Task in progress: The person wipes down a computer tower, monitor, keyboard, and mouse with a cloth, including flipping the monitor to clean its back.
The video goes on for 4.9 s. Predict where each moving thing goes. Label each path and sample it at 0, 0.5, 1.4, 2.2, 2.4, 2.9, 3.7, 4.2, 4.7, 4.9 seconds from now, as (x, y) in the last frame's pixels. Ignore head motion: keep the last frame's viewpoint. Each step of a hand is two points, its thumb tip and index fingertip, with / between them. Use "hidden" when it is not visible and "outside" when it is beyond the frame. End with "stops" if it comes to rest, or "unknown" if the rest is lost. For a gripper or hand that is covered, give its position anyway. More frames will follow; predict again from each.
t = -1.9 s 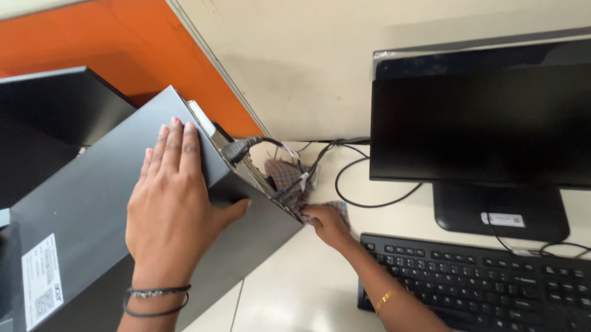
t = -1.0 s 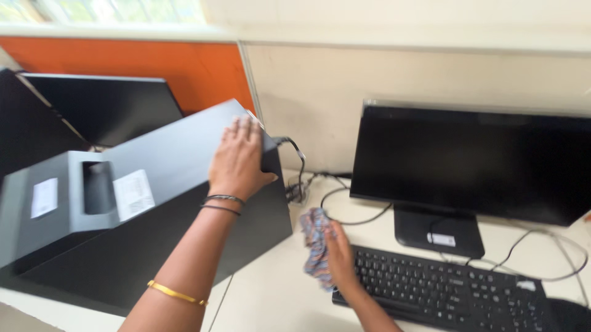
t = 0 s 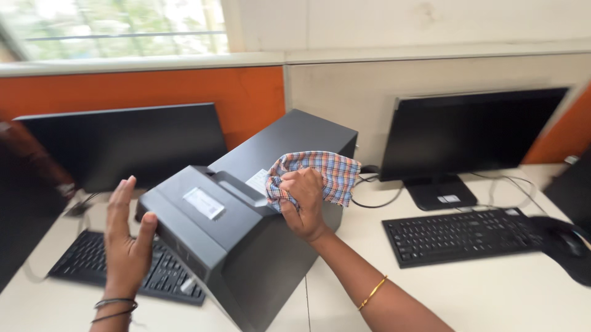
checkered cloth: (314, 177) (342, 143) (394, 178) (280, 155) (226, 173) (247, 230) (282, 229) (289, 245) (171, 207) (150, 208)
dark gray computer tower: (259, 212) (288, 210) (346, 213) (340, 217) stops
left hand: (149, 214)/(135, 182) (221, 225)/(212, 217) (251, 225)/(275, 202) (197, 230)/(215, 232) (203, 221)/(220, 225) (250, 238)/(243, 215) (299, 207)/(306, 207) (284, 234)/(294, 238) (144, 197)/(155, 200) (132, 198)/(145, 200)
right hand: (280, 202)/(281, 190) (347, 154)/(343, 146) (410, 190)/(411, 178) (277, 182)/(277, 179) (223, 222)/(217, 212) (287, 200)/(303, 170) (279, 211)/(289, 194) (287, 200)/(296, 189) (306, 194)/(310, 177) (238, 199)/(240, 184)

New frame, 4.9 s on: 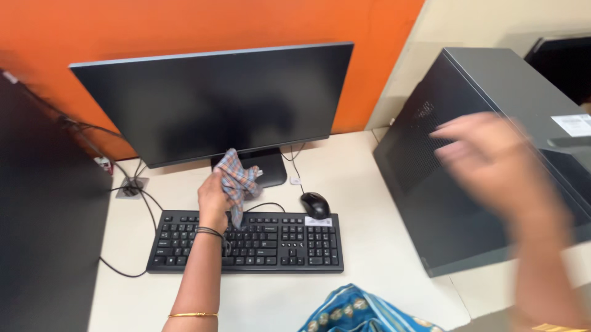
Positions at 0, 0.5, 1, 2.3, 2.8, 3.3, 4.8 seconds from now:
checkered cloth: (238, 183) (325, 186) (359, 128) (144, 78) (152, 78) (214, 74) (309, 109)
black Acer monitor: (226, 104) (226, 104) (226, 104) (238, 103) (243, 103) (233, 105) (219, 106)
left hand: (216, 173)/(227, 174) (267, 182)/(257, 166) (296, 197)/(293, 189) (125, 121)/(86, 44) (128, 130)/(106, 52) (149, 125)/(152, 79) (223, 121)/(217, 53)
right hand: (453, 158)/(452, 141) (349, 152)/(352, 150) (375, 132)/(381, 128) (150, 68)/(152, 54) (170, 66)/(173, 57) (142, 86)/(117, 44) (360, 58)/(340, 66)

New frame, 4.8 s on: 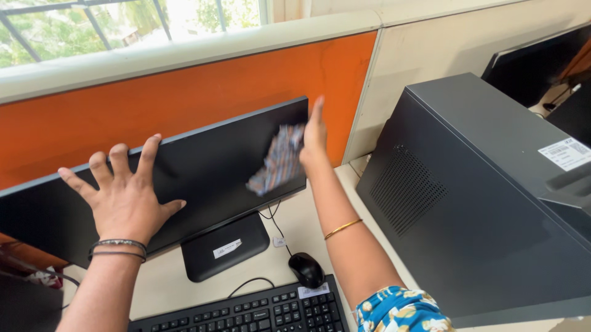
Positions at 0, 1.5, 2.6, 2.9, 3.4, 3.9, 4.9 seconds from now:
checkered cloth: (280, 160) (253, 216) (191, 265) (140, 295) (141, 302) (19, 208) (87, 250)
black Acer monitor: (175, 184) (206, 176) (194, 183) (194, 187) (194, 187) (197, 182) (208, 205)
left hand: (181, 209)/(155, 139) (62, 179)/(65, 174) (63, 192)/(63, 194) (37, 277)/outside (113, 288)/(131, 279) outside/(17, 214) (57, 282)/(79, 282)
right hand: (322, 100)/(303, 107) (280, 191)/(262, 200) (227, 223)/(199, 232) (177, 246)/(148, 266) (44, 173)/(71, 168) (61, 175)/(110, 174) (74, 261)/(117, 223)

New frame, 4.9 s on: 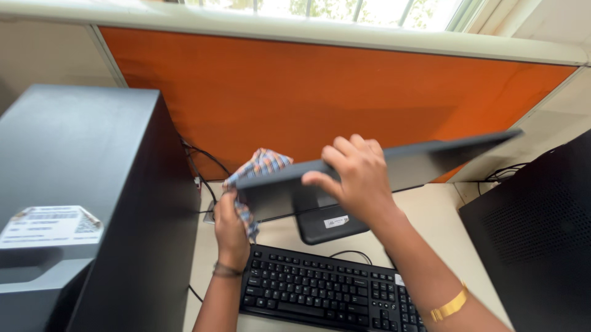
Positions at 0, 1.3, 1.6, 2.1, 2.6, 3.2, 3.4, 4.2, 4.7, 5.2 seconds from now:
checkered cloth: (255, 175) (330, 234) (284, 240) (286, 250) (364, 230) (416, 228) (505, 254) (361, 266) (277, 252) (347, 193)
black Acer monitor: (365, 175) (382, 284) (372, 284) (366, 293) (374, 285) (372, 281) (364, 278) (371, 280) stops
left hand: (230, 192)/(242, 198) (322, 242)/(325, 237) (275, 246)/(276, 243) (302, 245)/(292, 249) (378, 218)/(365, 222) (413, 248)/(416, 246) (503, 287)/(519, 277) (336, 313)/(357, 293) (255, 286)/(252, 265) (323, 200)/(331, 191)
right hand: (302, 180)/(329, 162) outside/(385, 307) outside/(372, 317) outside/(375, 325) outside/(376, 319) outside outside outside/(380, 319) outside/(383, 309) outside/(384, 316)

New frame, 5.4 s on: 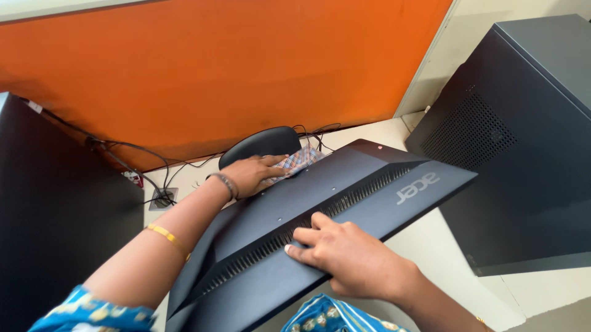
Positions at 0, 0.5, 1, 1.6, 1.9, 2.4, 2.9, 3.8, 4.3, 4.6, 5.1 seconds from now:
checkered cloth: (295, 162) (274, 128) (265, 136) (156, 169) (140, 176) (172, 206) (204, 219) (277, 173) (314, 172) (286, 206) (204, 232)
black Acer monitor: (305, 226) (316, 217) (323, 214) (278, 200) (266, 143) (261, 119) (261, 112) (255, 108) stops
left hand: (273, 182)/(290, 169) (264, 143)/(266, 133) (249, 153)/(267, 144) (144, 175)/(153, 170) (142, 194)/(147, 184) (173, 217)/(171, 203) (199, 233)/(201, 216) (247, 247)/(210, 227) (245, 263)/(204, 228) (239, 297)/(197, 257) (241, 303)/(187, 280)
right hand: (336, 270)/(291, 252) (335, 275)/(290, 246) (313, 263)/(291, 244) (298, 221)/(266, 211) (278, 148)/(246, 136) (250, 123)/(254, 85) (243, 105)/(244, 62) (266, 196)/(267, 178) (316, 191)/(309, 177) (296, 220)/(296, 211) (210, 255)/(200, 241)

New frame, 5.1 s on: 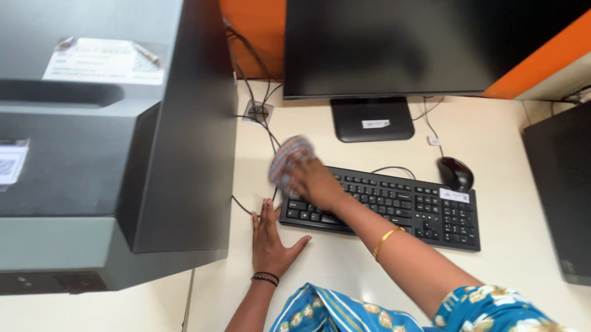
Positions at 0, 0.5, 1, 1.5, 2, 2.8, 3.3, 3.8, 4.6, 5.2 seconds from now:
checkered cloth: (290, 161) (327, 196) (340, 192) (491, 195) (434, 165) (441, 188) (393, 137) (425, 188) (468, 162) (472, 166)
black Acer monitor: (406, 46) (406, 46) (406, 46) (406, 46) (406, 46) (406, 46) (406, 46) (406, 46) (416, 56) (421, 58)
black wired mouse: (455, 173) (455, 173) (455, 173) (455, 173) (448, 178) (393, 180) (418, 179) (429, 224) (457, 198) (467, 200)
left hand: (309, 238)/(266, 201) (310, 241)/(281, 201) (308, 244)/(283, 206) (315, 224)/(288, 189) (406, 207)/(400, 174) (375, 177)/(382, 181) (400, 177)/(405, 182) (413, 222)/(413, 219) (349, 83)/(338, 95) (344, 98)/(327, 113)
right hand: (290, 185)/(283, 169) (333, 225)/(331, 212) (345, 219)/(343, 205) (480, 209)/(495, 193) (432, 186)/(433, 161) (440, 202)/(439, 186) (402, 134)/(397, 127) (434, 185)/(427, 180) (477, 162)/(473, 163) (483, 168)/(474, 165)

